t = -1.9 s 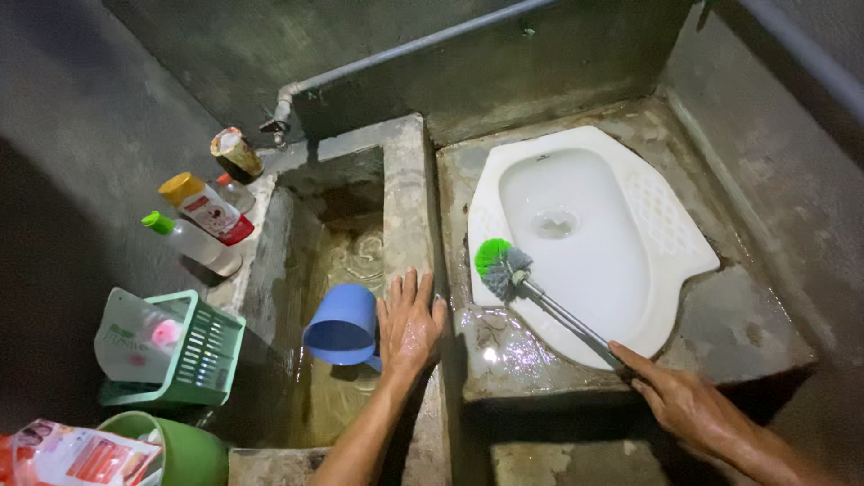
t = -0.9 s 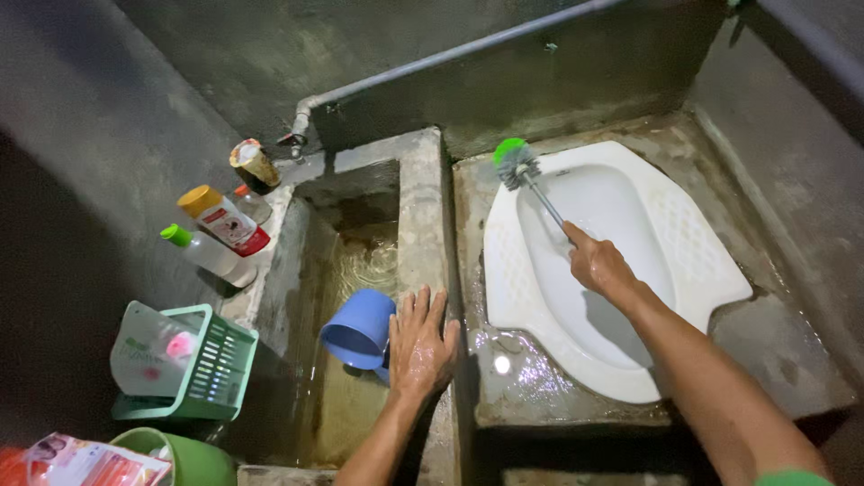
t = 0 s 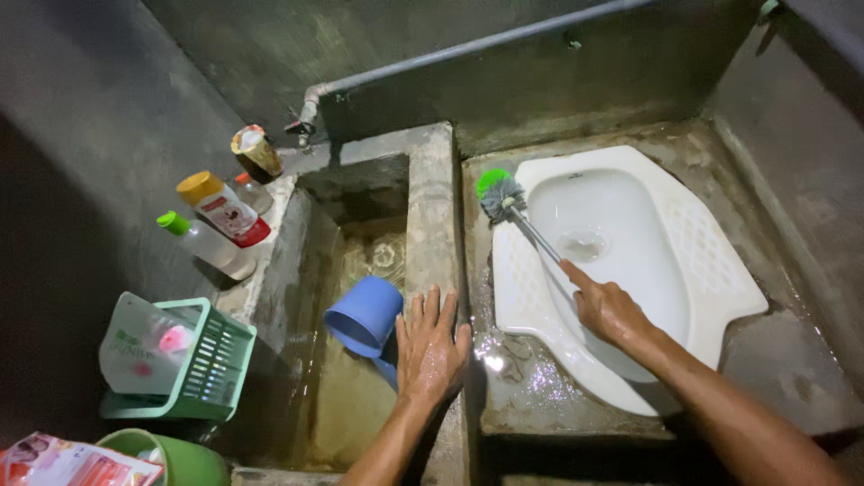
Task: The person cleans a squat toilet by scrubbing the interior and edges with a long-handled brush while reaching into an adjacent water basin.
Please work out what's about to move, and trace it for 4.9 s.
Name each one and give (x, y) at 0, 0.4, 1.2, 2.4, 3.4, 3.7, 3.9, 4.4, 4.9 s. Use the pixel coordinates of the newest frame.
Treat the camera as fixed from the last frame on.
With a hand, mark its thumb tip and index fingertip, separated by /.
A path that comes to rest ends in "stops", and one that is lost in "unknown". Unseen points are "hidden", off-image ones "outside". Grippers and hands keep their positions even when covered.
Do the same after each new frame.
green and grey long-handled toilet brush: (528, 229) (528, 189) (523, 217) (514, 204) (512, 233) (508, 193) (506, 223) (498, 205) (499, 203)
right hand: (579, 294)/(566, 261) (557, 244)/(549, 214) (567, 284)/(557, 249) (544, 261)/(539, 230) (565, 302)/(555, 271) (533, 245)/(529, 214) (542, 287)/(546, 244) (531, 248)/(521, 229) (534, 248)/(520, 230)

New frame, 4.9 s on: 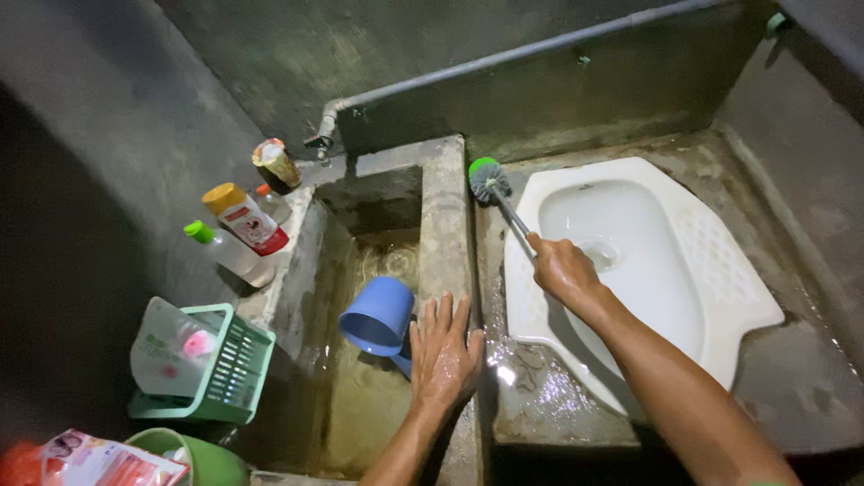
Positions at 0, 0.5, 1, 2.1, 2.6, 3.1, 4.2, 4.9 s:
green and grey long-handled toilet brush: (510, 215) (514, 246) (511, 245) (511, 233) (539, 292) (521, 273) (506, 278) (509, 273)
right hand: (545, 260)/(531, 242) (562, 308)/(544, 278) (558, 305)/(537, 277) (552, 287)/(538, 263) (607, 350)/(592, 318) (535, 306)/(529, 293) (518, 333)/(507, 323) (520, 313)/(510, 308)

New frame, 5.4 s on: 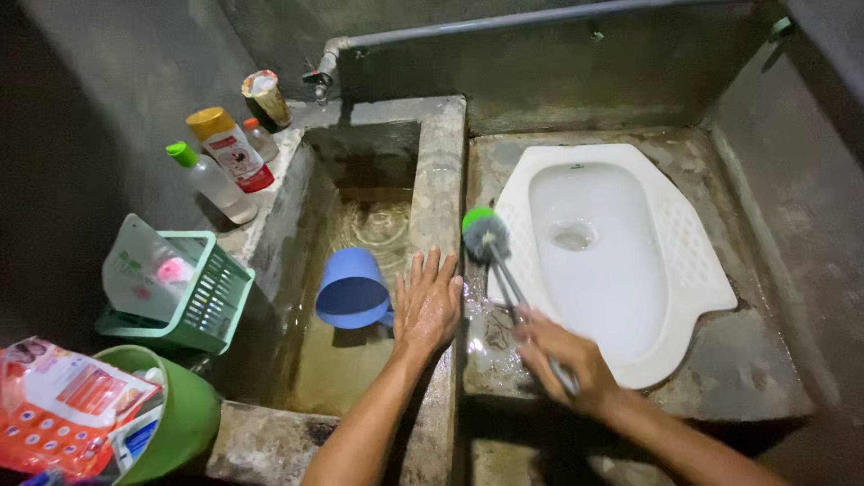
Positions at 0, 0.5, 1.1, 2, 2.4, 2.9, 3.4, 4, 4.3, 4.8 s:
green and grey long-handled toilet brush: (509, 279) (517, 336) (510, 317) (513, 296) (521, 340) (512, 280) (519, 271) (527, 295) (535, 268) (548, 273)
right hand: (524, 345)/(519, 344) (545, 444)/(547, 445) (537, 408)/(540, 413) (534, 367)/(538, 381) (555, 458)/(569, 465) (525, 361)/(528, 369) (529, 384)/(528, 348) (600, 380)/(581, 335) (601, 343)/(583, 304) (623, 355)/(602, 314)

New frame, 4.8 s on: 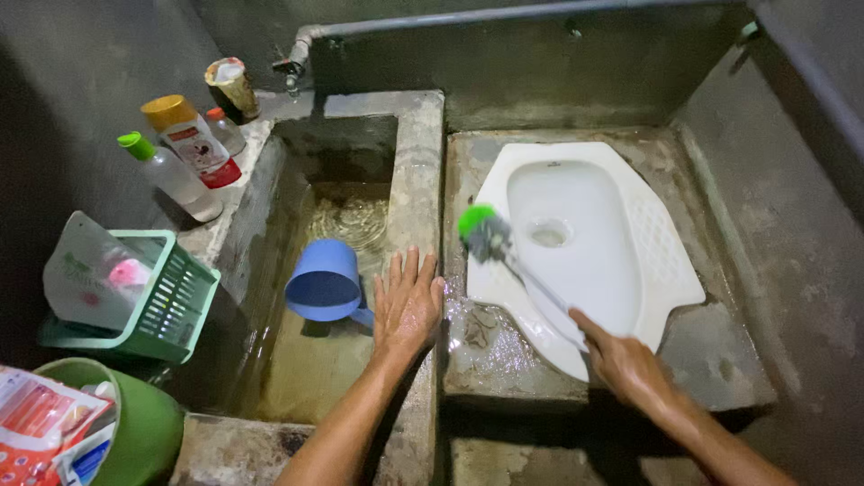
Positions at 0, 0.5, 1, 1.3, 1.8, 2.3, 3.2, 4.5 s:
green and grey long-handled toilet brush: (522, 271) (532, 187) (518, 231) (526, 295) (531, 321) (500, 303) (478, 320) (472, 322)
right hand: (595, 349)/(575, 311) (561, 245)/(554, 225) (564, 289)/(555, 265) (600, 373)/(584, 338) (609, 421)/(598, 382) (576, 391)/(557, 351) (528, 396)/(516, 349) (502, 413)/(507, 371)

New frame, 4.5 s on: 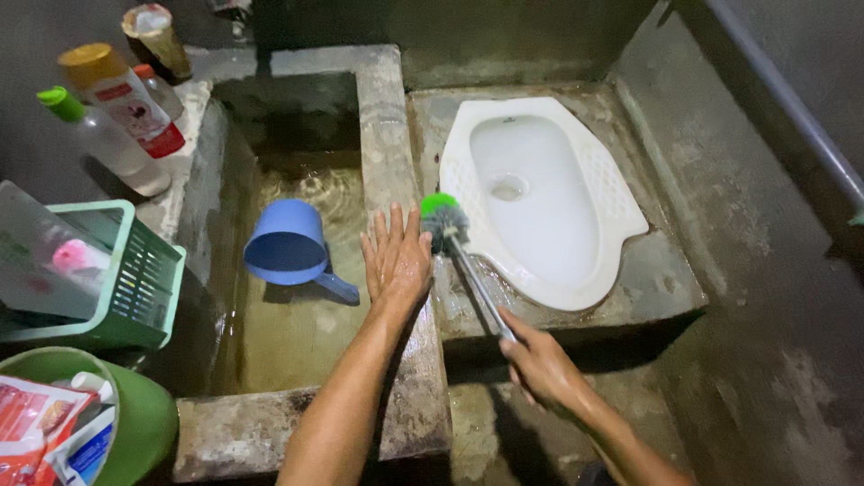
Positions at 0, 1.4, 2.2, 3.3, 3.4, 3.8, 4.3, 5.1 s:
green and grey long-handled toilet brush: (467, 265) (455, 218) (457, 233) (460, 243) (465, 237) (471, 252) (490, 270) (495, 271)
right hand: (506, 342)/(504, 306) (483, 285)/(478, 251) (491, 307)/(489, 276) (498, 323)/(496, 291) (498, 294)/(499, 256) (519, 326)/(502, 304) (564, 347)/(543, 311) (571, 348)/(553, 310)

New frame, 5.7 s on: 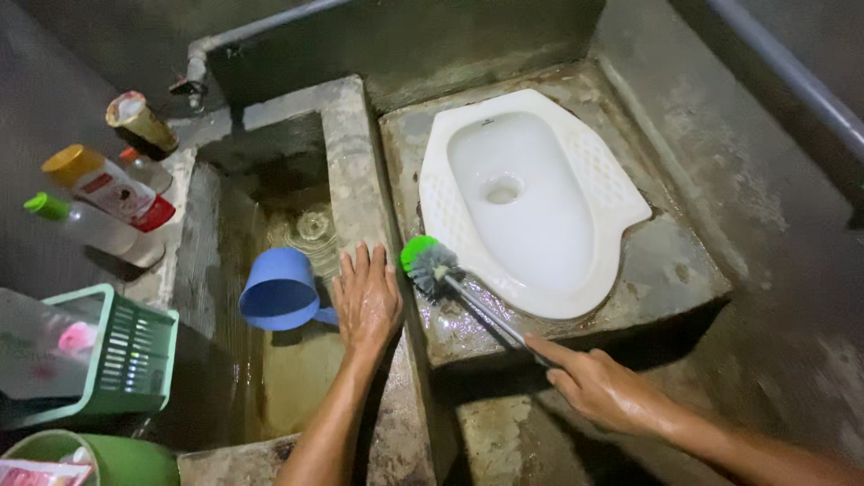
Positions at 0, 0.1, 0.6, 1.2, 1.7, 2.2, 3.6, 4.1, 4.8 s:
green and grey long-handled toilet brush: (467, 297) (466, 295) (450, 267) (458, 276) (469, 297) (471, 309) (510, 312) stops
right hand: (553, 376)/(533, 337) (551, 374)/(533, 335) (512, 312)/(491, 277) (524, 337)/(511, 302) (554, 365)/(532, 327) (572, 376)/(544, 339) (621, 362)/(593, 335) (612, 358)/(585, 334) (608, 358)/(583, 332)

